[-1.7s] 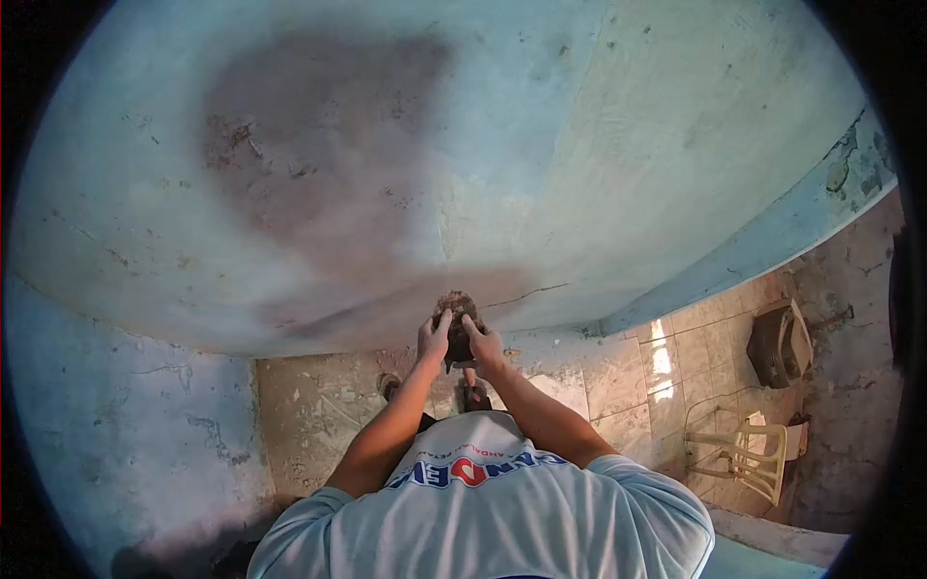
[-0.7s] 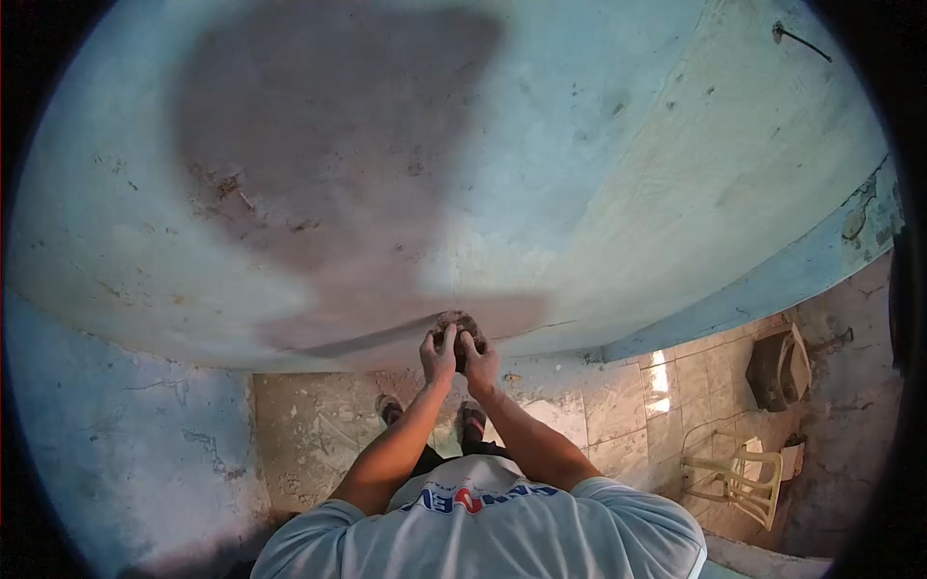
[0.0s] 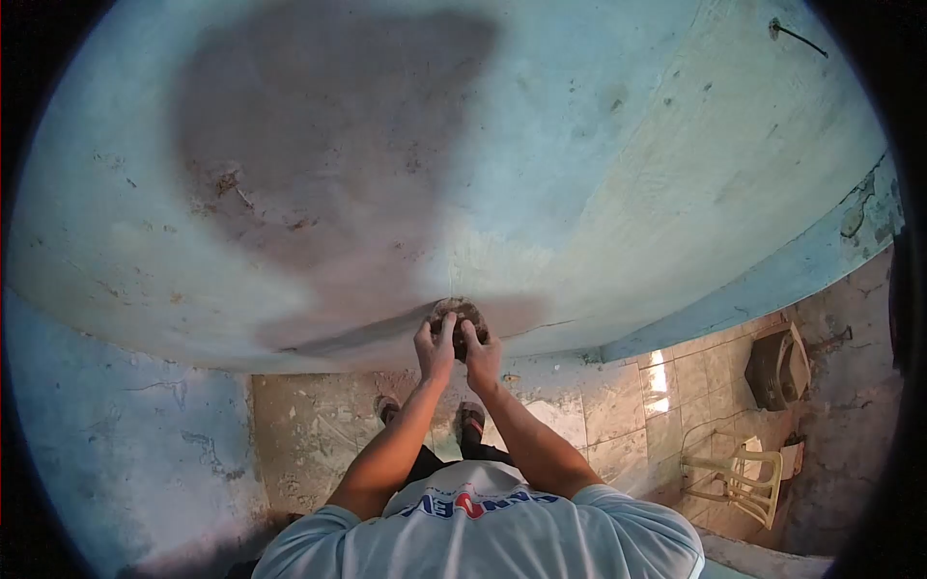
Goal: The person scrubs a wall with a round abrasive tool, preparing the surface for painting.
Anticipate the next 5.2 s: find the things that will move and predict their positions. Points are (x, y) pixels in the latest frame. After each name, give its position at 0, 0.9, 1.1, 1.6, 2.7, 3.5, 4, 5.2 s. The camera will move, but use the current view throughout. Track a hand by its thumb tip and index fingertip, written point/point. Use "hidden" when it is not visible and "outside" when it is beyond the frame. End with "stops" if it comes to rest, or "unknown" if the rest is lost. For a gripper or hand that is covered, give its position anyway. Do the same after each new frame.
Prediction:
dark round scraping trowel with wooden handle: (458, 329) (462, 358) (455, 340) (461, 357) (460, 353) (458, 359) (459, 358) (458, 352)
left hand: (452, 315)/(450, 319) (455, 341)/(450, 343) (448, 324)/(444, 326) (454, 339)/(451, 343) (452, 335)/(448, 337) (448, 343)/(444, 344) (447, 340)/(444, 337) (445, 325)/(444, 315)
right hand: (465, 323)/(464, 317) (469, 350)/(470, 346) (462, 333)/(463, 329) (469, 349)/(468, 345) (469, 343)/(465, 342) (467, 351)/(468, 352) (468, 344)/(472, 357) (469, 333)/(471, 343)

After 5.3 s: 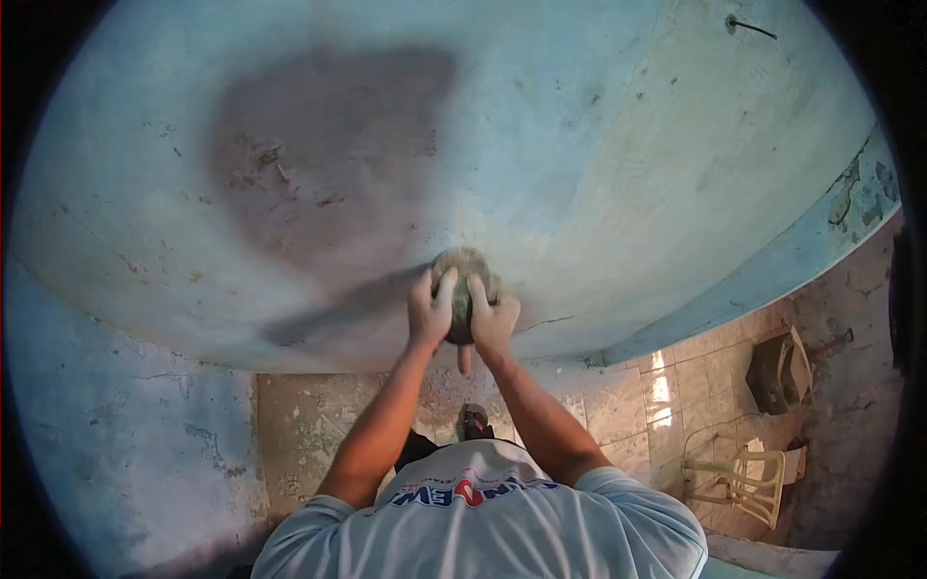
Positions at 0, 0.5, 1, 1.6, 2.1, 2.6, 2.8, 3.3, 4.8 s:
dark round scraping trowel with wooden handle: (462, 294) (460, 283) (458, 272) (462, 313) (464, 308) (460, 273) (460, 273) (473, 295) (523, 318)
left hand: (451, 275)/(453, 273) (449, 259)/(452, 262) (448, 253)/(450, 253) (450, 281)/(452, 277) (452, 283)/(454, 279) (448, 247)/(449, 250) (444, 248)/(447, 249) (463, 278)/(465, 276) (524, 305)/(521, 294)
right hand: (475, 281)/(473, 286) (474, 264)/(472, 272) (472, 259)/(470, 263) (477, 284)/(474, 284) (479, 288)/(475, 284) (477, 253)/(474, 248) (475, 254)/(470, 252) (490, 280)/(487, 283) (542, 300)/(535, 299)

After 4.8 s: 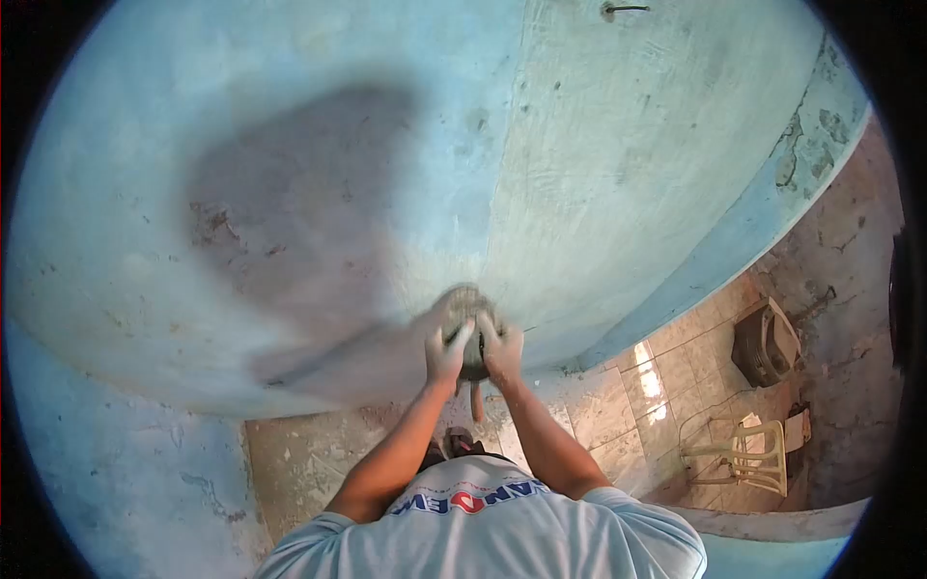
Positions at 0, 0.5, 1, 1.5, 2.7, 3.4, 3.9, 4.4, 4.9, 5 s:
dark round scraping trowel with wooden handle: (469, 334) (490, 335) (493, 336) (494, 326) (491, 301) (492, 272) (490, 278) (494, 283) (495, 304) (494, 302)
left hand: (467, 323)/(465, 313) (486, 319)/(485, 314) (490, 317)/(485, 310) (488, 305)/(485, 302) (485, 281)/(484, 280) (487, 256)/(488, 257) (484, 263)/(485, 265) (487, 269)/(486, 270) (488, 281)/(486, 278) (488, 282)/(485, 276)
right hand: (485, 315)/(479, 316) (500, 312)/(496, 320) (501, 312)/(497, 319) (502, 302)/(498, 309) (507, 281)/(501, 284) (508, 256)/(501, 267) (503, 258)/(497, 268) (507, 266)/(501, 273) (508, 279)/(499, 281) (508, 279)/(500, 283)

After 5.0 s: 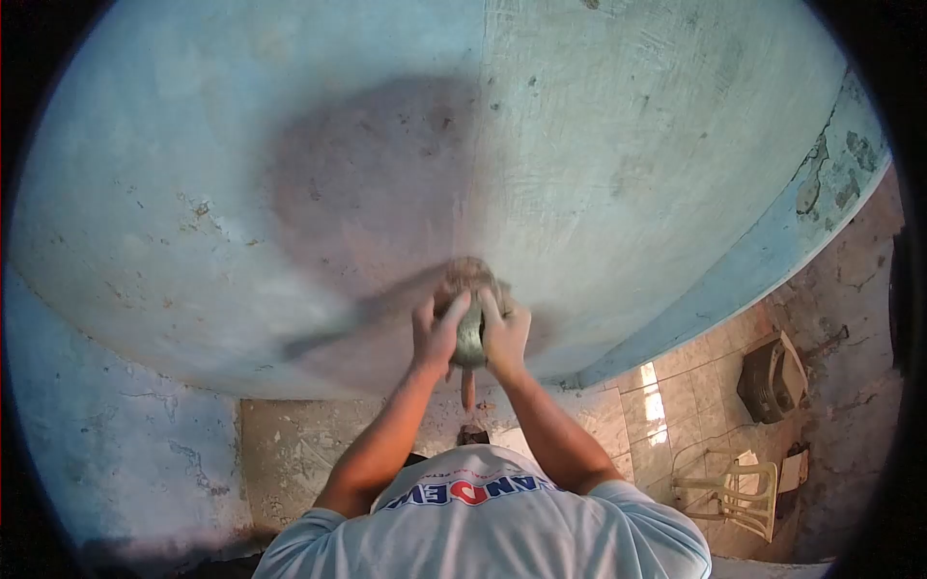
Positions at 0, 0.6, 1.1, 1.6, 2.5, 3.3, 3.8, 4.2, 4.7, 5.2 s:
dark round scraping trowel with wooden handle: (469, 313) (465, 255) (471, 282) (468, 310) (461, 304) (449, 264) (448, 274) (446, 254) (452, 267) (462, 303)
left hand: (463, 291)/(462, 284) (460, 234)/(464, 235) (466, 259)/(469, 259) (461, 294)/(462, 288) (453, 281)/(456, 279) (443, 244)/(449, 247) (441, 257)/(445, 254) (442, 229)/(449, 231) (445, 246)/(448, 241) (454, 281)/(458, 277)
right hand: (485, 290)/(478, 293) (485, 229)/(480, 252) (489, 259)/(480, 261) (483, 293)/(478, 293) (476, 282)/(470, 284) (469, 241)/(461, 249) (467, 252)/(459, 258) (467, 237)/(459, 245) (470, 243)/(460, 247) (477, 281)/(469, 289)

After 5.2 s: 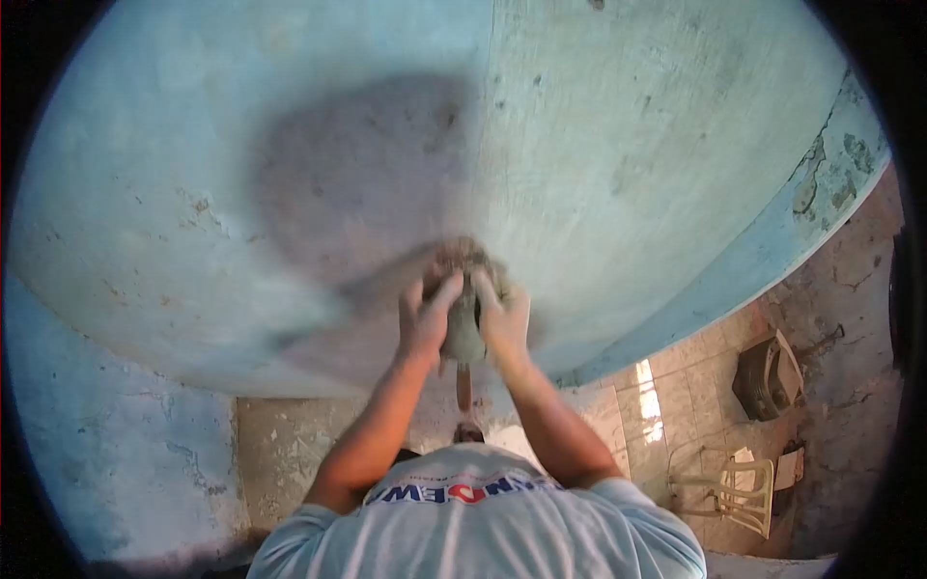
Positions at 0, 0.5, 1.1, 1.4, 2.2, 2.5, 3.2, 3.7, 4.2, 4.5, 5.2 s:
dark round scraping trowel with wooden handle: (463, 300) (456, 328) (449, 333) (447, 308) (442, 247) (449, 274) (439, 255) (442, 284) (437, 300) (433, 239) (445, 314)
left hand: (456, 277)/(459, 273) (449, 307)/(449, 301) (442, 304)/(443, 294) (442, 289)/(444, 286) (436, 219)/(445, 222) (444, 257)/(448, 257) (433, 230)/(439, 235) (434, 264)/(439, 261) (432, 278)/(434, 270) (427, 216)/(437, 220) (439, 279)/(439, 273)
right hand: (479, 278)/(470, 285) (470, 301)/(463, 298) (464, 302)/(458, 298) (463, 291)/(457, 294) (464, 226)/(455, 220) (470, 256)/(464, 256) (459, 231)/(454, 229) (457, 258)/(453, 252) (455, 274)/(449, 268) (455, 226)/(448, 223) (461, 282)/(456, 276)

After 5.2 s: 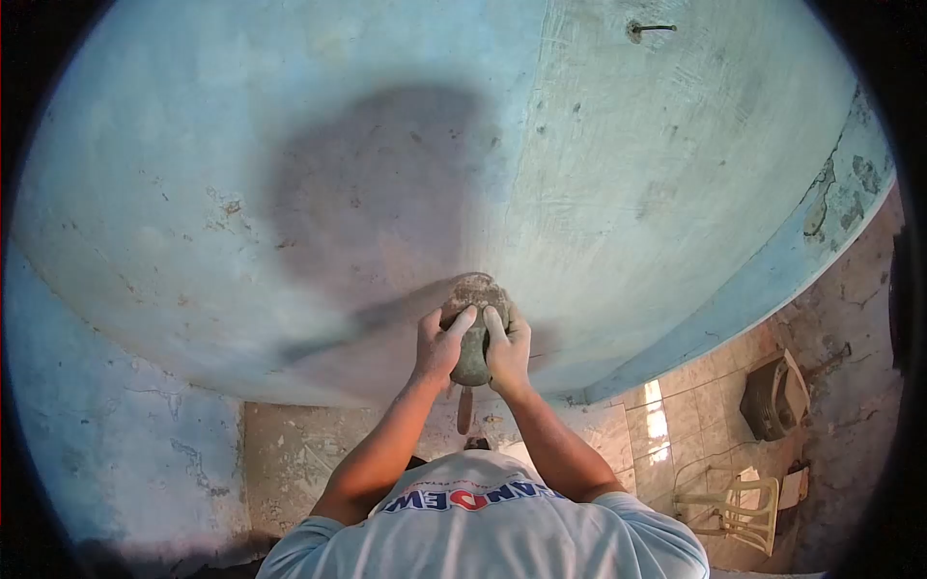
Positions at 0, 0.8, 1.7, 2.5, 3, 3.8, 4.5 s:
dark round scraping trowel with wooden handle: (474, 330) (472, 312) (462, 271) (460, 319) (457, 336) (450, 253) (457, 338)
left hand: (470, 296)/(469, 290) (464, 288)/(467, 285) (455, 243)/(463, 244) (454, 297)/(457, 294) (453, 312)/(453, 306) (445, 225)/(451, 221) (451, 312)/(451, 299)
right hand: (490, 299)/(484, 292) (490, 284)/(484, 273) (483, 244)/(474, 241) (476, 296)/(470, 287) (472, 313)/(469, 302) (472, 224)/(464, 225) (472, 311)/(468, 296)

